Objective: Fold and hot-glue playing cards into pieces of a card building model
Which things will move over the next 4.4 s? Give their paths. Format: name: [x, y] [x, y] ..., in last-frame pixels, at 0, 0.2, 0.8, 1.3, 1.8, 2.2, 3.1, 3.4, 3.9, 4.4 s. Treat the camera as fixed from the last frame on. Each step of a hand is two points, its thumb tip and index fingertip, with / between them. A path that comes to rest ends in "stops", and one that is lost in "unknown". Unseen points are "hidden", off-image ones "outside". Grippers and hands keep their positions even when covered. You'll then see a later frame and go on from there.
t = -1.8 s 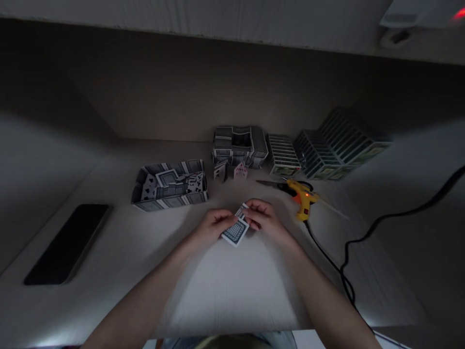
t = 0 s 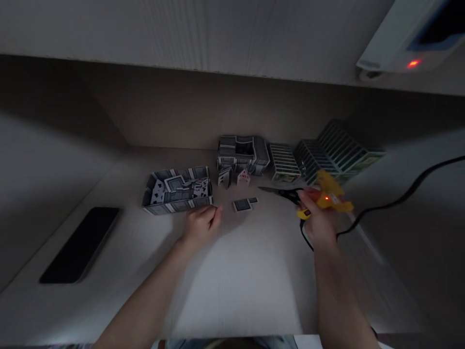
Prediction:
yellow hot glue gun: [328, 196] [290, 194] [282, 198] [283, 197] [282, 199] [282, 201] [266, 212] stops
folded four of clubs card: [225, 176] [225, 176] [225, 176] [225, 176] [226, 176] [234, 185] [230, 203] stops
left hand: [220, 211]/[214, 225] [214, 207]/[214, 217] [197, 189]/[200, 188] [224, 177]/[219, 175] [221, 171]/[218, 173] [224, 188]/[223, 180] [222, 200]/[221, 202] stops
right hand: [301, 193]/[306, 193] [278, 199]/[277, 202] [267, 203]/[268, 205] [267, 203]/[267, 205] [266, 203]/[267, 205] [265, 207]/[264, 205] [250, 222]/[256, 220] [248, 218]/[257, 223] [253, 219]/[259, 223] [257, 220]/[262, 221]

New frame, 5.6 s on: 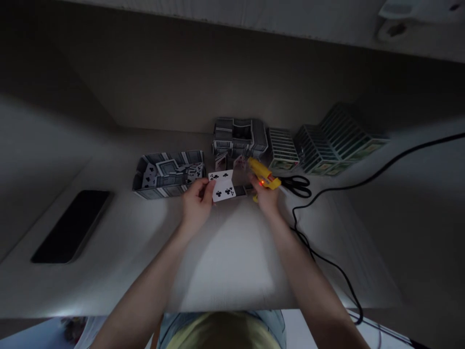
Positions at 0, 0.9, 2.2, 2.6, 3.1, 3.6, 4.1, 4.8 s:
yellow hot glue gun: [263, 176] [261, 186] [262, 185] [261, 184] [262, 184] [269, 187] [262, 191] [260, 182]
folded four of clubs card: [222, 185] [230, 194] [235, 197] [234, 197] [238, 201] [230, 193] [231, 197] [238, 209]
left hand: [214, 184]/[213, 186] [223, 189]/[223, 193] [188, 170]/[189, 167] [181, 168]/[182, 169] [234, 196]/[232, 200] [223, 193]/[223, 193] [225, 195]/[225, 195] [234, 207]/[233, 206]
right hand: [250, 177]/[255, 179] [248, 189]/[248, 188] [247, 192]/[251, 189] [245, 190]/[250, 188] [246, 190]/[250, 188] [261, 191]/[264, 187] [269, 189]/[273, 200] [243, 199]/[243, 200]

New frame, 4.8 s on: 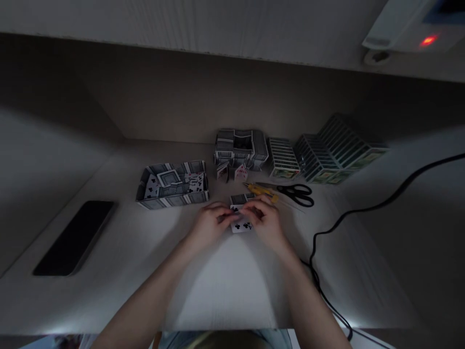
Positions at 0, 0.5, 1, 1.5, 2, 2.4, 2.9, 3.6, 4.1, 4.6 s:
folded four of clubs card: [240, 219] [231, 208] [232, 208] [231, 211] [234, 215] [234, 219] [231, 226] [232, 227] [233, 225] [232, 219]
left hand: [237, 217]/[236, 216] [224, 206]/[221, 196] [225, 206]/[222, 207] [227, 207]/[228, 204] [230, 209]/[230, 208] [225, 207]/[231, 207] [235, 215]/[235, 217] [236, 216]/[234, 221] [235, 214]/[232, 219] [232, 208]/[232, 202]
right hand: [245, 208]/[245, 210] [252, 202]/[255, 204] [247, 204]/[253, 204] [248, 202]/[253, 203] [249, 203]/[254, 203] [248, 204]/[253, 204] [244, 210]/[245, 211] [245, 215]/[243, 213] [250, 204]/[249, 206] [262, 209]/[267, 209]

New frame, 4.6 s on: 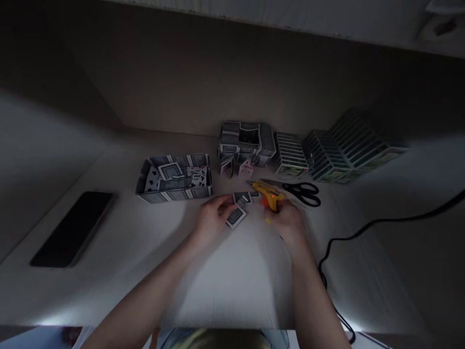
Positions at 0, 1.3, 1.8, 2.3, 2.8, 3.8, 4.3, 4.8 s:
yellow hot glue gun: [270, 195] [273, 189] [282, 184] [277, 186] [275, 186] [276, 185] [279, 187] [277, 192]
folded red face card: [226, 167] [226, 167] [226, 167] [226, 167] [226, 167] [230, 164] [229, 172] [221, 184]
left hand: [235, 205]/[236, 198] [196, 183]/[196, 192] [195, 183]/[196, 192] [188, 177]/[191, 168] [198, 170]/[202, 161] [222, 162]/[223, 160] [220, 175]/[225, 160] [215, 183]/[214, 183]
right hand: [266, 207]/[271, 207] [264, 194]/[267, 201] [276, 189]/[273, 194] [271, 190]/[267, 191] [265, 191]/[262, 190] [267, 189]/[265, 189] [269, 194]/[266, 191] [267, 196]/[264, 201]

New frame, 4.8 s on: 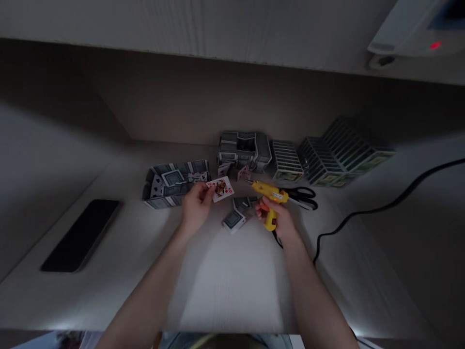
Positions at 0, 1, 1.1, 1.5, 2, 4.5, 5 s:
yellow hot glue gun: [272, 195] [259, 203] [260, 203] [260, 203] [262, 201] hidden [287, 195]
folded red face card: [220, 189] [223, 195] [224, 196] [223, 196] [222, 195] [234, 207] [236, 213]
left hand: [214, 189]/[213, 189] [215, 193]/[217, 198] [216, 193]/[218, 198] [215, 193]/[217, 199] [214, 193]/[215, 199] [229, 203]/[227, 210] [233, 207]/[232, 213]
right hand: [263, 200]/[261, 204] [246, 210]/[250, 217] [247, 211]/[251, 218] [249, 211]/[253, 219] [250, 210]/[255, 218] unknown

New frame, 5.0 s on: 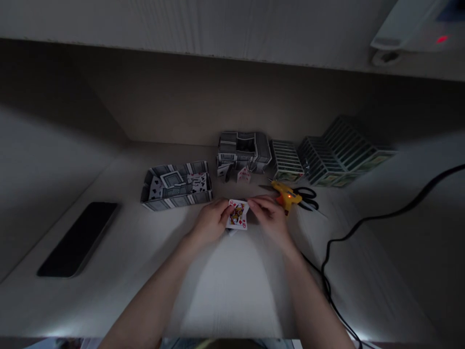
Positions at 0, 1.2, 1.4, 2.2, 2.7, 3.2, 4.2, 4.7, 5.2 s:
folded red face card: [237, 214] [239, 210] [239, 209] [239, 209] [239, 208] [236, 218] [238, 215] [237, 215] [236, 204]
card strip with black pips: hidden hidden hidden hidden [201, 180] [239, 210] [241, 205] [242, 202] [253, 198]
left hand: [233, 208]/[232, 215] [198, 183]/[199, 179] [190, 191]/[193, 182] [202, 183]/[201, 179] [202, 185]/[203, 178] [244, 206]/[240, 212] [240, 207]/[239, 214] [241, 211]/[240, 209] [229, 204]/[234, 201]
right hand: [251, 204]/[247, 203] [249, 204]/[247, 204] [249, 204]/[247, 204] [249, 203]/[247, 204] [249, 203]/[247, 204] [249, 205]/[245, 204] [242, 209]/[245, 210] [249, 205]/[252, 209] [254, 203]/[256, 206]

